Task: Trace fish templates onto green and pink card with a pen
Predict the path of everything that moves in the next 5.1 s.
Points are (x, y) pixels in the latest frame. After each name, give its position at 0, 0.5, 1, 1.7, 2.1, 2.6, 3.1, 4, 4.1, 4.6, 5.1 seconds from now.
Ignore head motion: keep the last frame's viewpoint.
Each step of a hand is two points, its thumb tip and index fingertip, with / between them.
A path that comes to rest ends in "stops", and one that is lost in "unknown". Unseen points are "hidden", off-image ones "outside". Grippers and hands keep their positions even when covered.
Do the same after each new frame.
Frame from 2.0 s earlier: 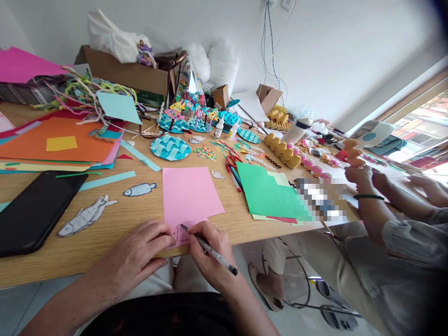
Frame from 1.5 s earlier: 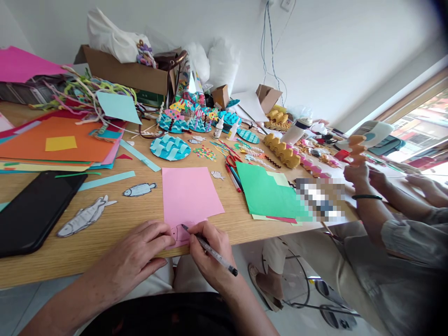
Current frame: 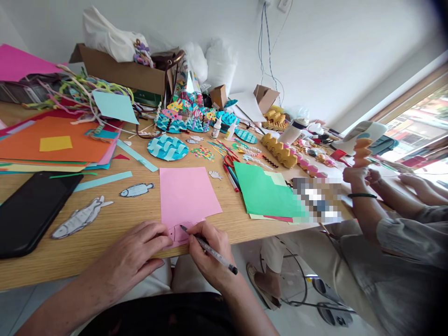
left hand: (157, 250)/(174, 245) (158, 252)/(174, 245) (158, 250)/(174, 245) (158, 249)/(173, 245) (165, 245)/(182, 235) (166, 247)/(184, 234) (167, 247)/(184, 235) (169, 246)/(185, 233) stops

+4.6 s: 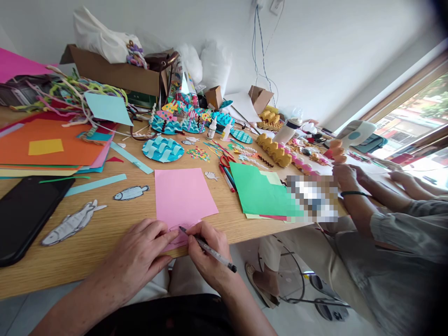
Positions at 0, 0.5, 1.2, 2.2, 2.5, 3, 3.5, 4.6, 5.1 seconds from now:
left hand: (165, 249)/(180, 236) (167, 248)/(180, 236) (168, 248)/(180, 235) (167, 239)/(178, 234) stops

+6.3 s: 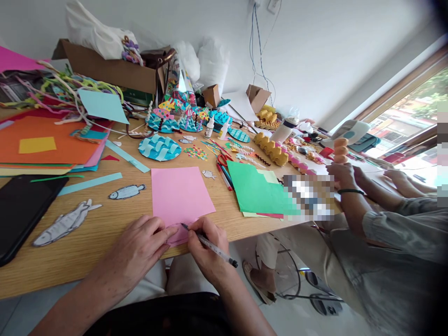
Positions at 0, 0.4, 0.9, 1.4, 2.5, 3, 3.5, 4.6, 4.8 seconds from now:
clear ballpoint pen with black cap: (209, 245) (211, 244) (218, 241) (233, 233) (218, 219) (226, 223) (235, 237) (237, 244) (237, 243)
striped white paper fish template: (69, 220) (69, 220) (69, 220) (69, 220) (69, 220) (69, 220) (69, 220) (63, 214) (63, 213)
plain white paper fish template: (56, 231) (56, 231) (56, 231) (56, 231) (56, 231) (56, 231) (56, 231) (62, 218) (63, 215)
left hand: (164, 238)/(177, 231) (164, 236)/(177, 232) (164, 238)/(178, 233) (129, 230)/(137, 212) (135, 223)/(135, 196) unknown
right hand: (192, 232)/(189, 235) (193, 232)/(189, 235) (199, 229)/(196, 232) (219, 218)/(215, 210) (212, 211)/(210, 200) (216, 210)/(212, 203) (222, 218)/(215, 215) (220, 221)/(212, 220) (219, 221)/(211, 220)

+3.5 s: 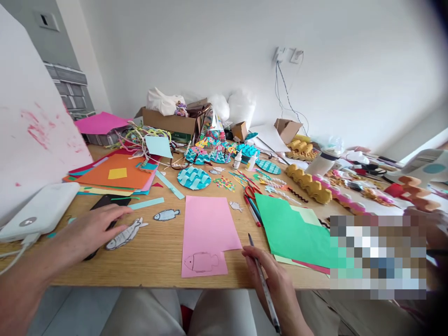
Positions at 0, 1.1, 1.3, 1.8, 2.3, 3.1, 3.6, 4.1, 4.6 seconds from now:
clear ballpoint pen with black cap: (264, 283) (266, 291) (266, 290) (263, 285) (259, 283) (241, 252) (241, 246) (230, 248) (225, 253)
striped white paper fish template: (129, 232) (126, 227) (126, 226) (126, 224) (126, 229) (201, 237) (205, 240) (200, 244) (201, 244)
plain white paper fish template: (120, 240) (123, 229) (124, 227) (124, 226) (130, 231) stops
right hand: (250, 257)/(241, 251) (247, 260)/(238, 256) (246, 259)/(237, 256) (244, 255)/(236, 252) (239, 254)/(230, 250) (218, 239)/(218, 227) (217, 242)/(220, 229) (215, 244)/(211, 234) (217, 245)/(208, 236)

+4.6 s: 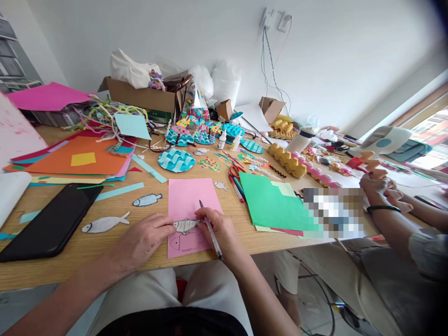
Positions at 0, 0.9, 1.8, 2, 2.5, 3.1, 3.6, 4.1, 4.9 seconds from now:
clear ballpoint pen with black cap: (211, 230) (212, 229) (210, 228) (210, 228) (211, 227) (210, 226) (211, 228) (233, 219) (206, 228)
left hand: (162, 228)/(177, 233) (162, 229)/(177, 232) (161, 229)/(178, 227) (162, 229)/(179, 228) (164, 227)/(183, 230) (162, 224)/(179, 220) (161, 224)/(179, 227) stops
right hand: (202, 224)/(193, 216) (203, 223)/(193, 219) (203, 221)/(192, 217) (204, 221)/(192, 218) (204, 220)/(193, 216) (204, 220)/(192, 216) (204, 219)/(192, 217) (213, 210)/(209, 207) (200, 219)/(188, 217)

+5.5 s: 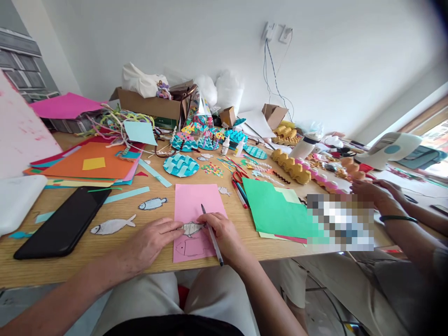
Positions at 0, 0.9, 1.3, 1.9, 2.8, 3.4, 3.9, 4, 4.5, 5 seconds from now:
clear ballpoint pen with black cap: (212, 234) (214, 234) (213, 233) (224, 222) (213, 221) (207, 227) (205, 227) (205, 227) (215, 225) (215, 227)
left hand: (166, 235)/(187, 234) (167, 234)/(187, 237) (168, 233)/(187, 237) (183, 222)/(189, 237) (185, 222)/(188, 234) (183, 221)/(185, 230) (183, 220)/(185, 228) (184, 220)/(185, 229) (185, 223)/(186, 228) (188, 225)/(191, 238)
right hand: (206, 225)/(195, 223) (208, 225)/(197, 222) (207, 223)/(196, 221) (206, 229)/(205, 230) (199, 233)/(196, 232) (190, 232)/(187, 234) (189, 231)/(186, 233) (189, 231)/(186, 233) (200, 234)/(197, 235) (201, 235)/(198, 237)

